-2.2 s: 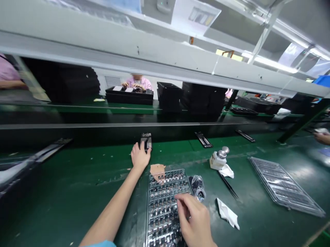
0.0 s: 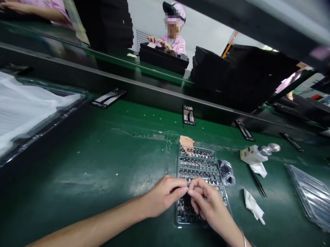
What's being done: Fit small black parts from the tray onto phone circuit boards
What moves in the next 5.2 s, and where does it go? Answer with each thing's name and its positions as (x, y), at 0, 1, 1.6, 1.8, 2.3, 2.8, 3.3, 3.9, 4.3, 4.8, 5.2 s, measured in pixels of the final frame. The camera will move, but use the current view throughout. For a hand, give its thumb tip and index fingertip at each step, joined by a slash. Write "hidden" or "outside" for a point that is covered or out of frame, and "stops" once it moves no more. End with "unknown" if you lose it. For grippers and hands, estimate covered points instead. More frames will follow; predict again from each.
open phone with circuit board: (109, 97) (109, 97) (109, 97) (109, 97) (109, 97) (109, 97) (109, 97) (109, 97) (137, 100) (149, 116) (188, 201)
small black part: (188, 187) (186, 184) (185, 184) (185, 183) (184, 185) (186, 179) (185, 179) (114, 119) (119, 119) (135, 121) (176, 167)
left hand: (189, 188)/(177, 199) (188, 184)/(185, 192) (188, 187)/(183, 191) (188, 185)/(182, 190) (187, 184)/(182, 188) (186, 180)/(185, 185) (187, 181)/(184, 187) (113, 118)/(114, 120) (118, 115)/(122, 118) (138, 119)/(135, 125) (180, 162)/(174, 168)
right hand: (188, 189)/(190, 194) (242, 187)/(241, 188) (231, 183)/(231, 184) (211, 189)/(210, 187) (192, 193)/(187, 188) (197, 190)/(193, 181) (196, 189)/(192, 183) (143, 117)/(144, 115) (128, 110)/(130, 105) (170, 123)/(165, 125) (225, 202)/(221, 183)

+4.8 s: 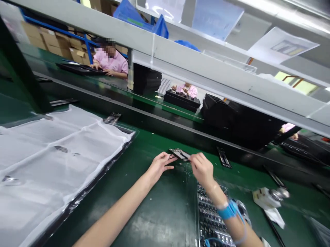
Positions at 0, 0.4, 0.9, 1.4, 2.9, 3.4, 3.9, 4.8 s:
open phone with circuit board: (181, 155) (234, 221) (238, 227) (230, 223) (225, 228) (223, 228) (219, 207) (225, 213)
small black part: (170, 156) (202, 198) (211, 206) (213, 212) (212, 222) (212, 224) hidden hidden
left hand: (173, 156)/(169, 160) (205, 194)/(200, 200) (208, 207)/(211, 211) (206, 213)/(212, 215) (213, 223)/(210, 224) (212, 225)/(206, 225) (207, 242)/(222, 215) (203, 226)/(226, 239)
right hand: (194, 160)/(189, 161) (243, 240)/(238, 219) (222, 215)/(212, 210) (214, 223)/(206, 220) (214, 222)/(216, 231) (213, 225)/(217, 237) (226, 216)/(224, 219) (224, 219)/(224, 227)

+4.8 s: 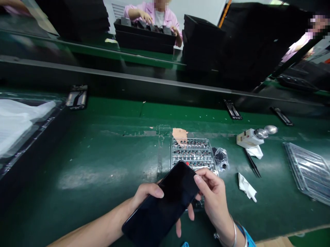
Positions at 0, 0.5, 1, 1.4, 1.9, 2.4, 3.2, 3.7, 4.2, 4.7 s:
open phone with circuit board: (162, 205) (165, 210) (160, 216) (170, 166) (157, 102) (163, 110) stops
small black part: hidden hidden hidden hidden hidden (212, 177) (179, 180) stops
left hand: (162, 195)/(195, 195) (166, 194)/(199, 205) (169, 187)/(198, 210) (166, 161)/(170, 156) (154, 99)/(153, 98) (180, 182)/(187, 176) (178, 180)/(175, 188) (178, 179)/(176, 188) (180, 181)/(177, 189) (179, 178)/(178, 186)
right hand: (194, 177)/(195, 183) (199, 173)/(200, 189) (200, 175)/(201, 184) (216, 173)/(214, 167) (214, 180)/(212, 181) (213, 179)/(210, 181) (182, 183)/(181, 183) (218, 185)/(219, 191) (223, 181)/(224, 183) (230, 170)/(228, 172)

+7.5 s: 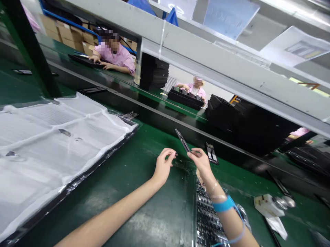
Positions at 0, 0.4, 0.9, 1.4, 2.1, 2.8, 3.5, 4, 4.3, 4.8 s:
open phone with circuit board: (184, 143) (220, 231) (238, 237) (235, 238) (228, 241) (224, 234) (221, 209) (232, 211) (235, 208) (223, 192)
small black part: (176, 154) (212, 213) (213, 212) (214, 211) (211, 223) (209, 226) hidden hidden hidden hidden
left hand: (176, 153)/(177, 156) (214, 214)/(210, 224) (207, 207)/(214, 212) (210, 227)/(209, 225) (206, 234)/(207, 222) (209, 226)/(204, 225) (206, 243)/(219, 209) (206, 209)/(223, 238) (206, 210)/(225, 229) (198, 191)/(197, 188)
right hand: (188, 152)/(190, 149) (226, 214)/(218, 202) (221, 220)/(208, 215) (217, 222)/(212, 229) (213, 222)/(216, 233) (210, 226)/(215, 239) (224, 215)/(222, 219) (224, 221)/(220, 223) (222, 221)/(218, 223) (221, 220)/(217, 214)

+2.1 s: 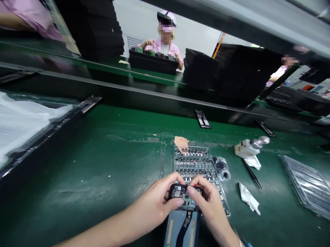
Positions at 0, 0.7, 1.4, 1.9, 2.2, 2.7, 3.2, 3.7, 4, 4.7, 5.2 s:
open phone with circuit board: (183, 222) (176, 218) (171, 187) (173, 192) (176, 188) (181, 158) (171, 120) (173, 116) stops
small black part: hidden hidden hidden hidden hidden hidden hidden (194, 190) (190, 184) (185, 177) (186, 181)
left hand: (181, 199)/(182, 188) (183, 192)/(177, 193) (182, 207)/(193, 173) (170, 181)/(196, 200) (170, 182)/(198, 191) (171, 161)/(172, 157) (167, 126)/(163, 115) (174, 139)/(176, 130) (185, 160)/(180, 168) (185, 174)/(182, 184) (187, 181)/(185, 189)
right hand: (188, 186)/(193, 195) (185, 190)/(191, 201) (199, 176)/(198, 179) (198, 183)/(195, 185) (196, 183)/(193, 185) (200, 179)/(196, 174) (199, 194)/(196, 193) (200, 190)/(197, 192) (194, 185)/(193, 188) (199, 178)/(198, 182) (231, 177)/(230, 177)

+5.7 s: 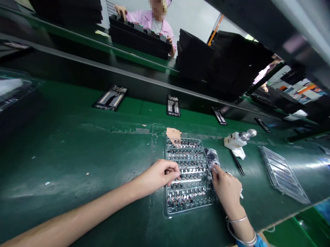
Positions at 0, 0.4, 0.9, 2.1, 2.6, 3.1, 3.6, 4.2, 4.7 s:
open phone with circuit board: (111, 97) (111, 97) (111, 97) (111, 97) (111, 97) (111, 97) (111, 97) (144, 103) (150, 98)
small black part: (180, 174) (180, 174) (180, 174) (181, 174) (182, 174) (184, 172) (173, 157) (135, 121) (142, 121)
left hand: (180, 175)/(179, 182) (181, 175)/(178, 182) (181, 175)/(178, 182) (181, 173)/(179, 181) (182, 174)/(180, 182) (181, 174)/(181, 183) (173, 155)/(174, 162) (134, 119)/(138, 122) (142, 118)/(144, 122)
right hand: (215, 170)/(214, 166) (215, 169)/(215, 166) (215, 170)/(215, 170) (185, 177)/(183, 175) (184, 176)/(183, 172) (190, 171)/(186, 169) (184, 166)/(180, 162) (137, 109)/(149, 105) (161, 108)/(168, 103)

